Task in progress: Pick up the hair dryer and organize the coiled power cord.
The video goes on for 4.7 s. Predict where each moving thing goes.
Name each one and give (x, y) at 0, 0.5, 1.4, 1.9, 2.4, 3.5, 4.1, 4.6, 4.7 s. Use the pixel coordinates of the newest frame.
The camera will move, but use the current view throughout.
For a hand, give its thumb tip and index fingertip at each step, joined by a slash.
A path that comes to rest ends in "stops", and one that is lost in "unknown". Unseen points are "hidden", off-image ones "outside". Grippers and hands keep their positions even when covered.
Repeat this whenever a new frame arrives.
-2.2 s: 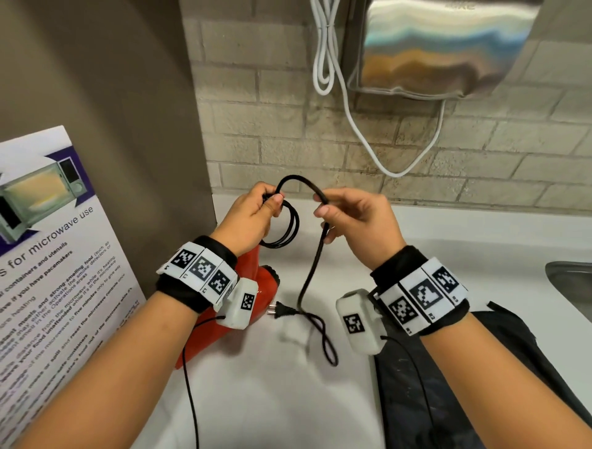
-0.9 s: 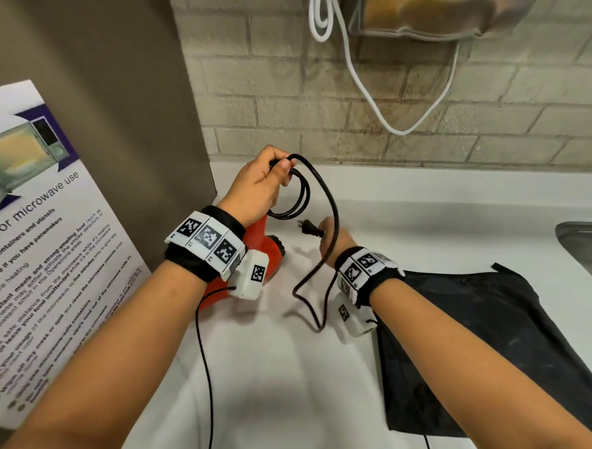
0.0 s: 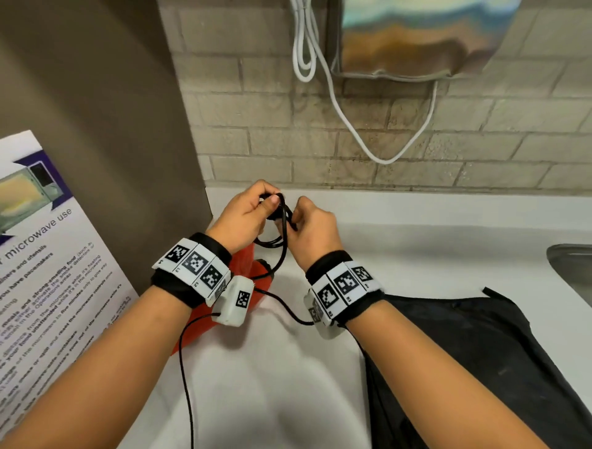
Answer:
red hair dryer: (248, 274) (235, 272) (239, 270) (235, 270) (236, 269) (233, 272) stops
black power cord: (279, 227) (275, 229) (274, 221) (269, 220) (274, 221) (260, 219) (265, 222) (260, 228) (259, 227)
left hand: (275, 194)/(281, 198) (257, 187)/(268, 183) (254, 186)/(267, 177) (246, 183)/(259, 192) (249, 186)/(259, 199) (244, 184)/(257, 197) (257, 193)/(261, 204) (268, 208)/(266, 216) (262, 203)/(259, 209)
right hand: (280, 216)/(293, 217) (296, 222)/(287, 222) (276, 237)/(260, 235) (324, 224)/(314, 222) (330, 238)/(329, 234) (269, 240)/(249, 227) (284, 204)/(266, 205) (244, 220)/(251, 223) (258, 224)/(262, 228)

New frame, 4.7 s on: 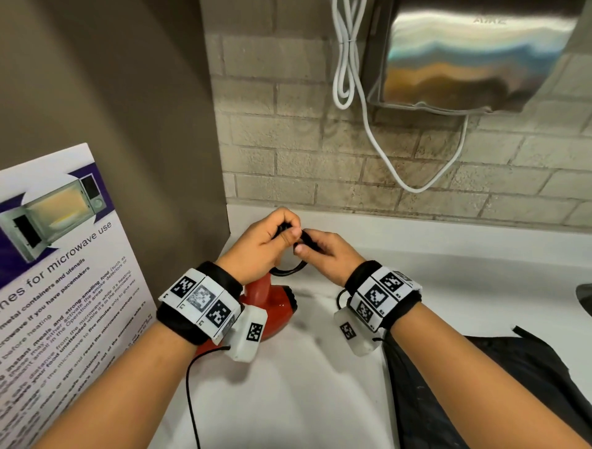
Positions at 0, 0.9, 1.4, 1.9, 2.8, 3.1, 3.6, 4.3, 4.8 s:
black power cord: (293, 250) (288, 229) (291, 234) (293, 237) (291, 233) (296, 239) (299, 250) (292, 244) (295, 245)
left hand: (300, 226)/(298, 233) (276, 210)/(277, 214) (274, 207)/(280, 211) (276, 210)/(281, 216) (276, 206)/(280, 210) (284, 210)/(290, 214) (296, 222)/(305, 224) (282, 216)/(293, 214) (276, 218)/(287, 219)
right hand: (291, 247)/(293, 251) (332, 223)/(325, 231) (332, 246)/(328, 251) (330, 322)/(344, 313) (339, 237)/(334, 242) (317, 241)/(312, 241) (304, 237)/(316, 223) (352, 251)/(341, 257) (380, 272)/(373, 274)

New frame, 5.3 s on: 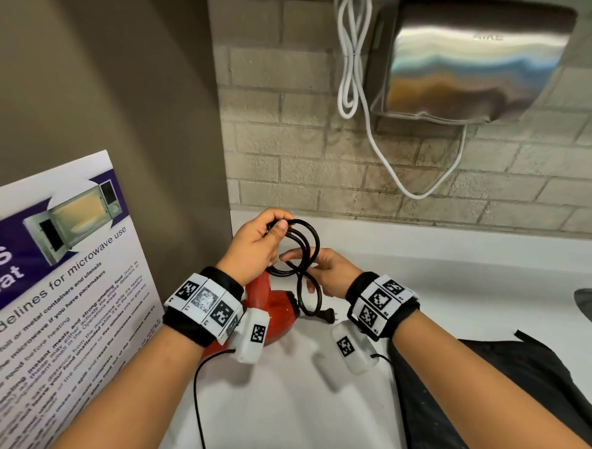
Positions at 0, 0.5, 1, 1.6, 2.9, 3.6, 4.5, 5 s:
black power cord: (299, 252) (305, 254) (304, 252) (297, 256) (296, 265) (300, 262) (300, 241) (301, 247)
left hand: (282, 222)/(293, 221) (287, 225)/(299, 235) (289, 224)/(300, 231) (286, 223)/(298, 232) (291, 225)/(297, 238) (301, 245)/(302, 239) (289, 221)/(298, 218) (291, 228)/(304, 215)
right hand: (299, 265)/(283, 260) (333, 255)/(328, 255) (354, 207)/(340, 201) (299, 234)/(298, 239) (286, 253)/(295, 244) (316, 231)/(317, 245) (338, 238)/(331, 241) (332, 301)/(320, 283)

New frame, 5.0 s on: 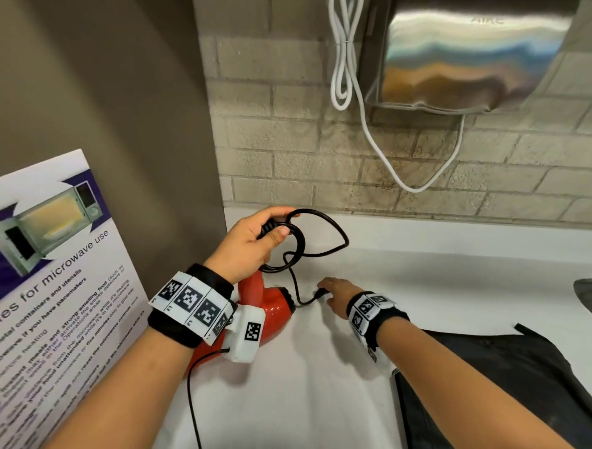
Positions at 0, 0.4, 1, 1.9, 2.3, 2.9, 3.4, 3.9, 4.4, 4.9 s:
black power cord: (296, 244) (295, 245) (295, 241) (305, 246) (306, 244) (285, 242) (288, 247) (290, 254) (291, 258) (290, 259)
left hand: (285, 226)/(297, 212) (285, 222)/(297, 217) (284, 218)/(296, 215) (288, 215)/(293, 225) (290, 219)/(299, 223) (260, 202)/(273, 211) (275, 208)/(288, 219) (278, 218)/(288, 230) (295, 235)/(296, 240) (295, 241)/(309, 226)
right hand: (329, 298)/(317, 280) (331, 303)/(317, 296) (337, 308)/(331, 304) (298, 250)/(303, 243) (292, 248)/(290, 226) (334, 303)/(329, 294) (285, 265)/(276, 261) (330, 254)/(320, 250) (279, 252)/(286, 251) (314, 225)/(313, 236)

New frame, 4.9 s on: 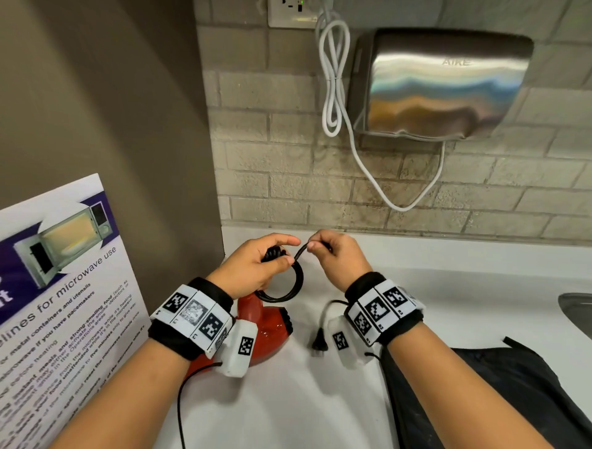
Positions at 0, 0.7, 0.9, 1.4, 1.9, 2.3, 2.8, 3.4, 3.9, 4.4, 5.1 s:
black power cord: (285, 274) (288, 258) (291, 259) (294, 264) (290, 251) (297, 265) (290, 260) (286, 259) (281, 263) (280, 268) (281, 272)
left hand: (290, 256)/(303, 242) (278, 238)/(287, 236) (278, 237)/(289, 232) (285, 243)/(294, 240) (277, 234)/(286, 238) (289, 239)/(297, 240) (278, 236)/(291, 231) (271, 230)/(281, 223) (275, 233)/(287, 237) (284, 235)/(293, 243) (290, 250)/(290, 257)
right hand: (307, 241)/(306, 252) (321, 253)/(316, 257) (316, 277)/(315, 261) (341, 330)/(337, 330) (330, 262)/(333, 252) (288, 270)/(296, 258) (299, 296)/(300, 303) (302, 270)/(292, 253) (282, 258)/(277, 260) (278, 272)/(290, 274) (305, 250)/(301, 257)

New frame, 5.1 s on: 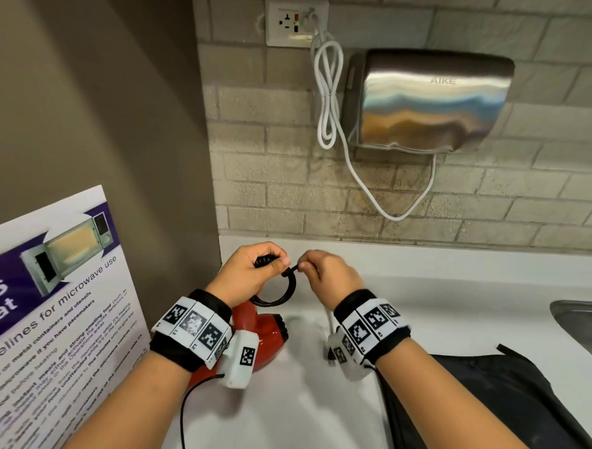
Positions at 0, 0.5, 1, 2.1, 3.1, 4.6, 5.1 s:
black power cord: (278, 280) (286, 279) (286, 272) (289, 266) (275, 274) (281, 282) (279, 282)
left hand: (286, 259)/(286, 265) (294, 263)/(302, 255) (277, 247)/(283, 240) (276, 241)/(280, 246) (270, 245)/(279, 249) (295, 267)/(293, 263) (286, 263)/(293, 257)
right hand: (301, 259)/(297, 266) (306, 239)/(303, 239) (320, 285)/(316, 285) (321, 266)/(319, 263) (333, 322)/(334, 327) (304, 244)/(302, 251) (301, 245)/(300, 255)

